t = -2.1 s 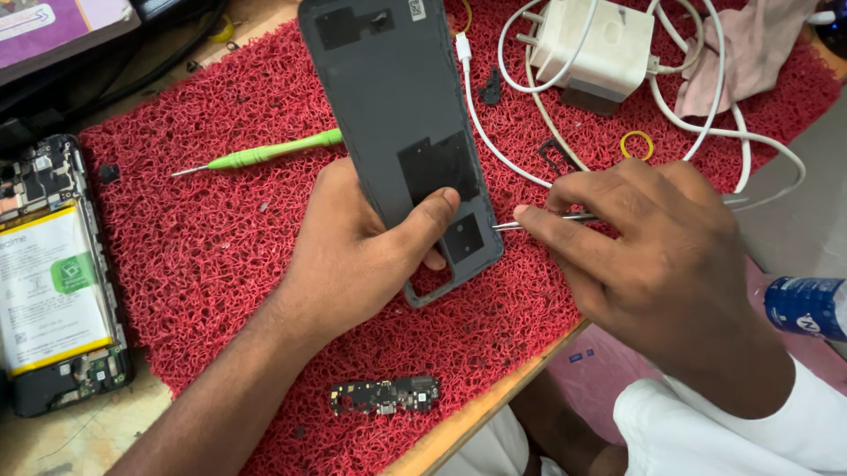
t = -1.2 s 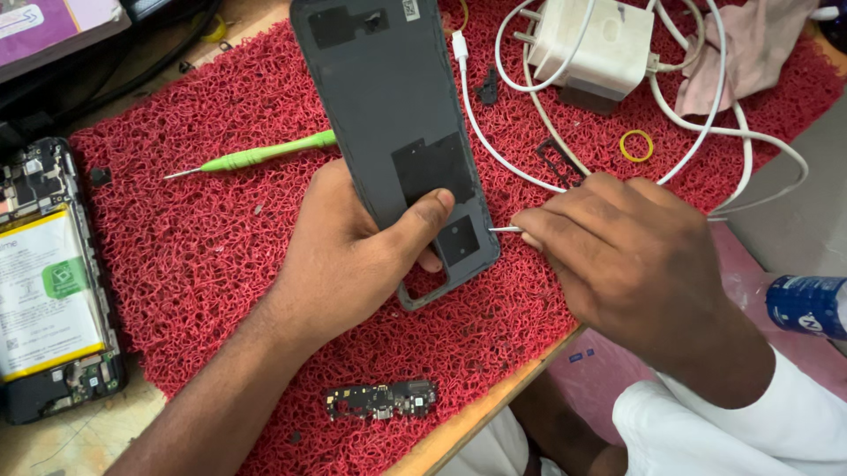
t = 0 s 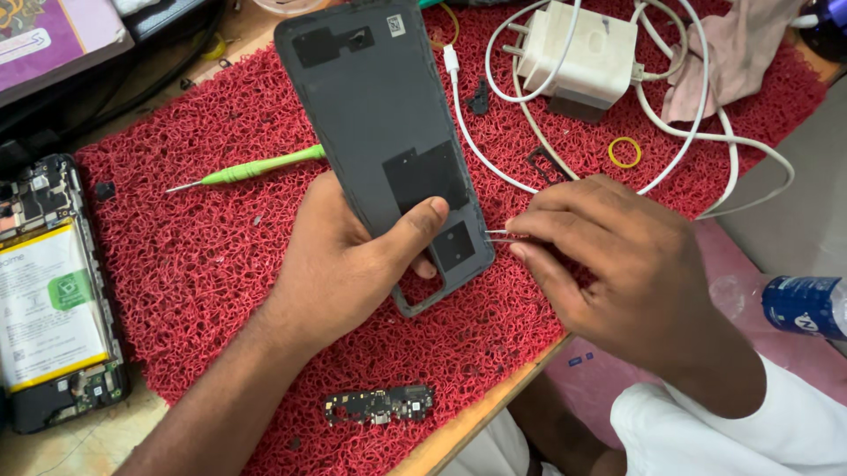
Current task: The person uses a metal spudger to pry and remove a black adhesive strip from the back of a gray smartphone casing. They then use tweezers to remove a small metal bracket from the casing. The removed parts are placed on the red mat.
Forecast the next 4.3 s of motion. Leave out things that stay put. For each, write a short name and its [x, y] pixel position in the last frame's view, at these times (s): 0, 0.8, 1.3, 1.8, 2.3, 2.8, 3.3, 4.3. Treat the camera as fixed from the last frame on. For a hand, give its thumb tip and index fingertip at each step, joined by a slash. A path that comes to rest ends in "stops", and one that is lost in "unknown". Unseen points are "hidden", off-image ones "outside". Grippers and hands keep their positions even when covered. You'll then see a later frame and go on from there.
gray smartphone back cover: [384, 151] [364, 140] [386, 151] [379, 152] stops
silver metal tweezers: [569, 242] [557, 234] [559, 205] [556, 205] [558, 198] [554, 199] [550, 205] hidden
left hand: [440, 206]/[442, 215] [428, 176]/[431, 160] [440, 189]/[454, 171] [430, 185]/[441, 168] [425, 183]/[432, 165] [424, 183]/[431, 168] [421, 182]/[427, 162] [426, 190]/[437, 167]
right hand: [513, 249]/[517, 229] [516, 227]/[520, 197] [526, 205]/[520, 170] [525, 206]/[526, 170] [535, 205]/[535, 164] [546, 209]/[537, 171] [554, 232]/[533, 188] [555, 241]/[538, 192]

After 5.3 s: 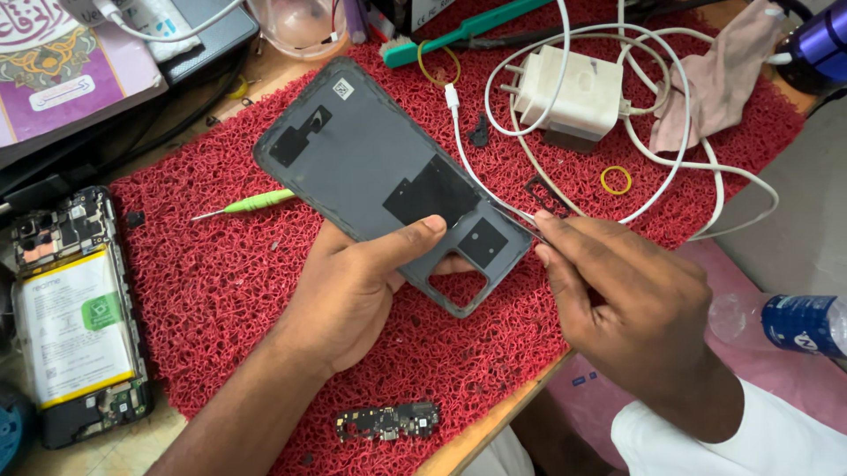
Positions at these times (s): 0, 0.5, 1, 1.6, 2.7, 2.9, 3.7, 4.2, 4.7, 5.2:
gray smartphone back cover: [392, 185] [394, 181] [397, 186] [403, 187] [416, 210] [422, 214] [424, 218] [429, 216] [428, 209] [434, 206]
silver metal tweezers: [553, 241] [556, 239] [555, 240] [571, 245] [573, 254] [581, 250] [584, 258] [577, 261] [561, 251] [547, 251]
left hand: [433, 216]/[446, 202] [435, 221]/[445, 201] [438, 223]/[446, 199] [439, 223]/[447, 201] [445, 247]/[454, 218] [454, 256]/[467, 237] [454, 262]/[467, 242] [471, 259]/[475, 249] [463, 227]/[463, 215] [463, 226]/[469, 220]
right hand: [541, 248]/[544, 216] [545, 243]/[543, 218] [552, 250]/[536, 214] [550, 252]/[545, 219] [542, 261]/[539, 238] [545, 255]/[543, 236] [536, 269]/[537, 244] [531, 263]/[532, 236] [532, 264]/[522, 223] [538, 282]/[518, 213]

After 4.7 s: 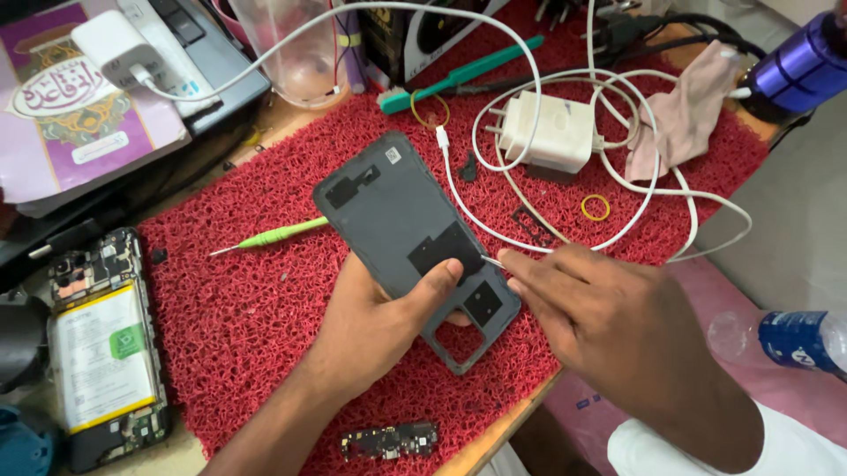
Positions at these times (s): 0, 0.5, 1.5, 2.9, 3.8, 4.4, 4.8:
gray smartphone back cover: [417, 249] [419, 247] [415, 246] [429, 246] [392, 208] stops
silver metal tweezers: [543, 282] [531, 281] [538, 281] [569, 256] [536, 233] [523, 246] [509, 285]
left hand: [453, 263]/[454, 251] [453, 262]/[460, 256] [459, 268]/[464, 258] [464, 249]/[462, 236] [522, 272]/[517, 238] [518, 295]/[501, 240] [514, 328]/[510, 293]
right hand: [518, 294]/[507, 257] [526, 311]/[503, 248] [541, 311]/[517, 242] [574, 276]/[566, 246] [555, 216]/[556, 188] [571, 203]/[558, 188] [581, 272]/[576, 257]

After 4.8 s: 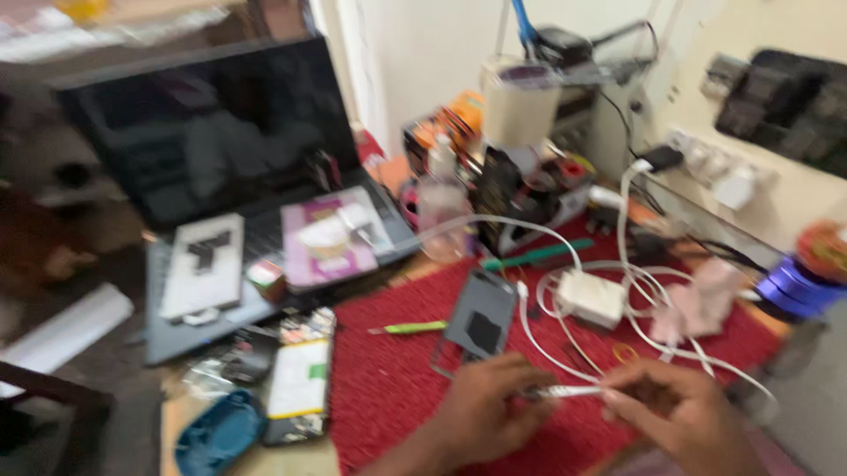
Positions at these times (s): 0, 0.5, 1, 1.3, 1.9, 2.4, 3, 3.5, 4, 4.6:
silver metal tweezers: [556, 391] [570, 412] [564, 412] [546, 390] [562, 403] [578, 431] [545, 387] [538, 373] [532, 369] [529, 373]
small flat metal blade: [590, 322] [590, 322] [590, 322] [590, 322] [590, 322] [590, 322] [590, 322] [591, 323] [590, 340] [589, 365]
left hand: [555, 410]/[554, 385] [559, 419]/[559, 408] [553, 421]/[559, 410] [546, 396]/[547, 386] [557, 411]/[560, 397] [561, 429]/[574, 421] [542, 395]/[544, 380] [536, 386]/[534, 363] stops
right hand: [617, 399]/[612, 386] [610, 422]/[630, 417] [612, 423]/[630, 422] [663, 407]/[671, 407] [616, 414]/[605, 402] [643, 448]/[657, 448] [625, 375]/[616, 352] [597, 331]/[626, 322] [622, 354]/[626, 345] [595, 382]/[601, 383]

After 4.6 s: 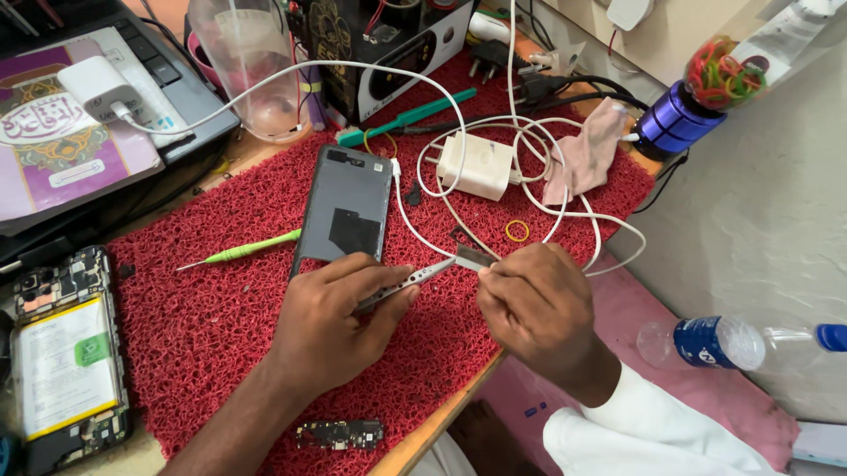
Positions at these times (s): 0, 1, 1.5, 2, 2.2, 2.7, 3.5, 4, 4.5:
gray smartphone back cover: [343, 222] [343, 222] [343, 222] [343, 222] [343, 222] [343, 222] [343, 222] [343, 222] [352, 238]
silver metal tweezers: [404, 282] [413, 284] [405, 287] [409, 280] [409, 280] [391, 262] [412, 281] [446, 294] [477, 279]
small flat metal blade: [475, 259] [491, 263] [478, 282] [496, 265] [486, 276] [506, 229] stops
left hand: [410, 296]/[407, 271] [410, 291]/[410, 286] [407, 293]/[411, 283] [403, 290]/[406, 280] [403, 292]/[406, 278] [398, 273]/[390, 249] [418, 294]/[407, 250] [345, 236]/[330, 210] [310, 241]/[303, 207]
right hand: [483, 277]/[490, 280] [501, 280]/[509, 284] [490, 298]/[494, 299] [504, 284]/[512, 287] [496, 292]/[504, 296] [517, 240]/[514, 222] [463, 294]/[468, 259] [452, 303]/[438, 265] [480, 268]/[478, 235]

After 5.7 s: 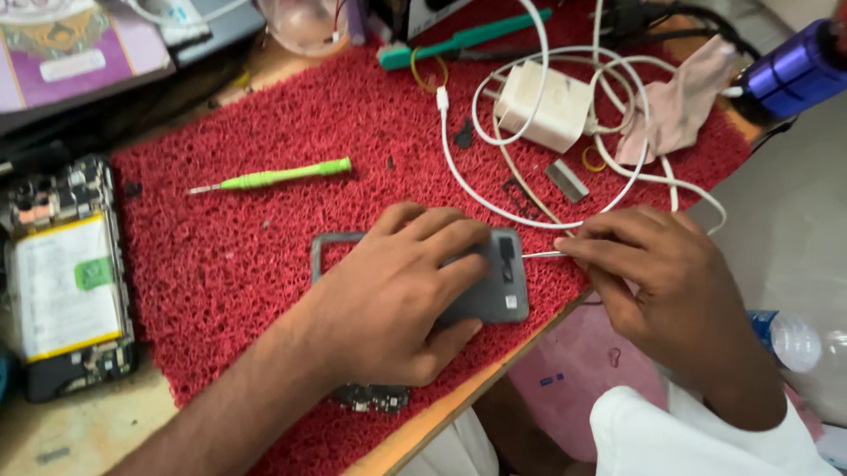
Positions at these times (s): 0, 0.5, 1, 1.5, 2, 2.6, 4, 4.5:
gray smartphone back cover: [421, 275] [392, 265] [390, 262] [388, 262] [387, 261] [389, 262] [398, 270] [480, 309]
silver metal tweezers: [593, 251] [554, 289] [561, 290] [556, 308] [553, 310] [559, 313] [566, 307] [670, 304]
left hand: [470, 336]/[475, 270] [438, 357]/[469, 270] [449, 355]/[477, 240] [453, 357]/[466, 241] [453, 357]/[465, 240] [452, 358]/[466, 244] [462, 368]/[477, 247] [505, 374]/[539, 306]
right hand: [587, 267]/[560, 243] [563, 318]/[512, 294] [581, 324]/[524, 293] [569, 342]/[518, 306] [560, 347]/[510, 308] [561, 343]/[511, 310] [550, 334]/[519, 305] [628, 290]/[613, 266]

